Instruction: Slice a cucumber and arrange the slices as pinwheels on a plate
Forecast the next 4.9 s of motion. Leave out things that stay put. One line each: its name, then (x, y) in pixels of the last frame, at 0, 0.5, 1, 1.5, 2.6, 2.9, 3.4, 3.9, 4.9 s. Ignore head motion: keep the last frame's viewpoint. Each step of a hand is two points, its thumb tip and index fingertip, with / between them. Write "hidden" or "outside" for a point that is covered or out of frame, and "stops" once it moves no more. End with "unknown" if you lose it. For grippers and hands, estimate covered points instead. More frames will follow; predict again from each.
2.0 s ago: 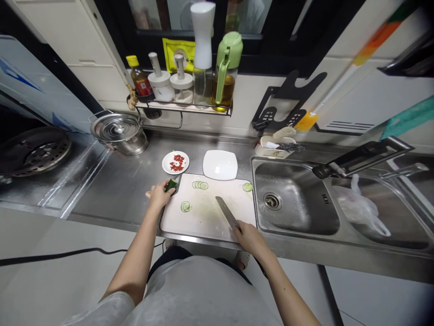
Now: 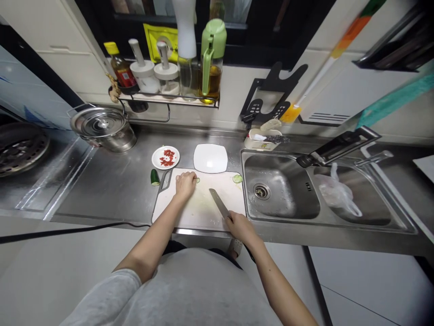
kitchen knife with black handle: (220, 205) (216, 206) (208, 213) (207, 213) (211, 217) (216, 216) stops
thin cucumber slice: (197, 180) (196, 199) (196, 200) (197, 199) (197, 199) (195, 204) (178, 199) (178, 199) hidden
left hand: (195, 178)/(197, 179) (193, 197)/(196, 196) (192, 197)/(194, 195) (192, 197)/(195, 196) (191, 198)/(195, 197) (193, 205)/(194, 204) (173, 199)/(175, 197) (175, 196)/(176, 196) (193, 179)/(196, 180)
right hand: (227, 217)/(227, 220) (224, 219)/(223, 221) (216, 224)/(216, 226) (216, 226)/(214, 227) (222, 232)/(220, 233) (224, 229)/(223, 231) stops

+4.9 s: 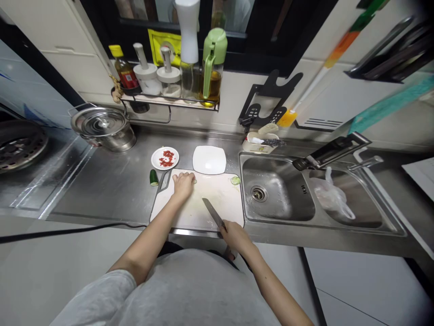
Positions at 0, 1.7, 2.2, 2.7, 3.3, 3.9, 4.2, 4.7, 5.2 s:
thin cucumber slice: (194, 181) (196, 202) stops
left hand: (192, 180)/(195, 181) (115, 210)/(112, 215) unknown

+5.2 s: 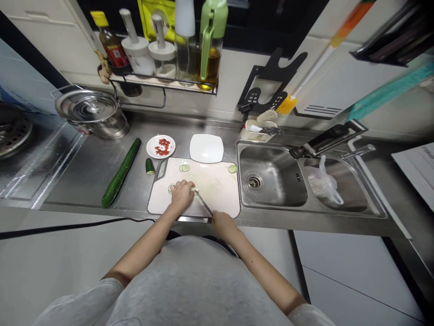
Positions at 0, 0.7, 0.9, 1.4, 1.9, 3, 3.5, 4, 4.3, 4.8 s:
kitchen knife with black handle: (205, 205) (216, 207) (219, 205) (219, 204) (217, 202) (215, 198) stops
short cucumber piece: (150, 167) (150, 167) (150, 167) (150, 167) (150, 167) (149, 167) (142, 160) (139, 164) stops
thin cucumber slice: (195, 191) (195, 189) (195, 191) (183, 187) (172, 186) stops
thin cucumber slice: (186, 168) (186, 168) (186, 168) (186, 168) (186, 168) (186, 168) (186, 168) (187, 167) (187, 167) (195, 186)
left hand: (193, 190)/(194, 187) (192, 190)/(195, 187) (193, 190)/(195, 189) (183, 189)/(187, 187) (170, 186)/(172, 184) (148, 168)/(144, 166) (143, 161)/(135, 161) (187, 168)/(187, 164) (186, 166)/(187, 166) (192, 185)/(194, 182)
right hand: (215, 218)/(213, 219) (224, 220)/(222, 223) (225, 219)/(225, 222) (225, 215)/(224, 218) (223, 214)/(223, 217) (222, 209)/(221, 213) stops

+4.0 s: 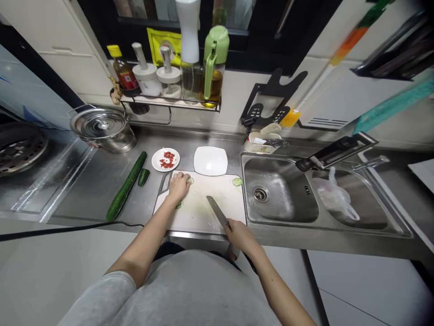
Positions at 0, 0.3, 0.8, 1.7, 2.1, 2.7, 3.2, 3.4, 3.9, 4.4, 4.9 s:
kitchen knife with black handle: (218, 213) (219, 214) (217, 214) (209, 216) (208, 216) (207, 215) (212, 221) (215, 221) (217, 215) stops
thin cucumber slice: (191, 180) (191, 181) (198, 200) (198, 201) (199, 200) (198, 201) (199, 202) (199, 202) (185, 203) (175, 203) (175, 205)
left hand: (190, 181)/(190, 177) (190, 180)/(191, 179) (195, 199)/(197, 196) (196, 200)/(196, 197) (196, 199)/(196, 197) (195, 199)/(196, 197) (196, 199)/(196, 197) (195, 199)/(197, 199) (184, 202)/(185, 201) (174, 200)/(174, 198) (182, 183)/(182, 178)
right hand: (226, 225)/(226, 228) (228, 226)/(227, 229) (225, 228)/(224, 231) (218, 229)/(217, 231) (217, 229)/(214, 229) (215, 227)/(213, 227) (222, 236)/(220, 238) (224, 236)/(223, 238) (224, 229)/(223, 232) stops

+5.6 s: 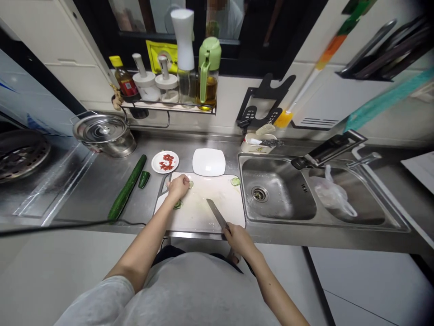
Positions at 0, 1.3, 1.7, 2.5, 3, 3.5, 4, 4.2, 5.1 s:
kitchen knife with black handle: (218, 216) (207, 215) (205, 213) (205, 218) (212, 226) (234, 208) (234, 204) stops
thin cucumber slice: (190, 184) (198, 201) (197, 202) (196, 202) (198, 201) (198, 200) (179, 201) stops
left hand: (188, 183)/(188, 182) (193, 199)/(196, 198) (193, 199)/(196, 199) (193, 199)/(196, 199) (193, 200)/(196, 198) (195, 200)/(197, 198) (177, 200)/(178, 198) (172, 201)/(174, 199) (177, 199)/(177, 197)
right hand: (225, 228)/(225, 232) (215, 229)/(214, 230) (214, 227)/(212, 228) (214, 229)/(212, 228) (225, 240)/(221, 240) (237, 213)/(237, 215) (236, 209)/(244, 204) (237, 209)/(246, 203) (225, 165)/(230, 161)

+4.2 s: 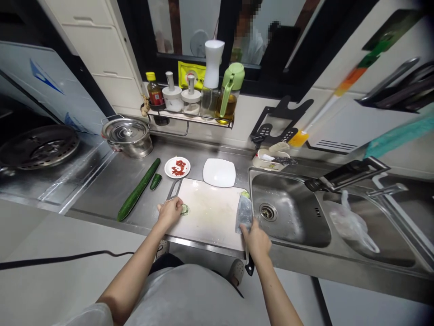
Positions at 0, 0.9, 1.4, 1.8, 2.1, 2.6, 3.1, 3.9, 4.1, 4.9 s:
white square plate: (219, 173) (219, 172) (219, 172) (220, 175) (218, 199) (212, 212) stops
thin cucumber slice: (184, 209) (184, 210) (184, 210) (184, 210) (184, 210) (184, 210) (183, 209) (197, 210) (199, 210) (204, 207)
left hand: (180, 207)/(182, 205) (185, 205)/(185, 204) (179, 207)/(180, 205) (181, 207)/(181, 205) (182, 207)/(181, 205) (182, 208)/(181, 206) (182, 208)/(181, 207) (194, 208)/(195, 203) (198, 208)/(198, 204) (204, 205)/(202, 199)
right hand: (243, 224)/(254, 219) (235, 177)/(240, 174) (232, 173)/(232, 175) (232, 174)/(232, 176) (233, 197)/(235, 203) (229, 208)/(231, 215) (229, 212)/(232, 209) (203, 208)/(200, 206) (202, 208)/(200, 207) (207, 206)/(205, 208)

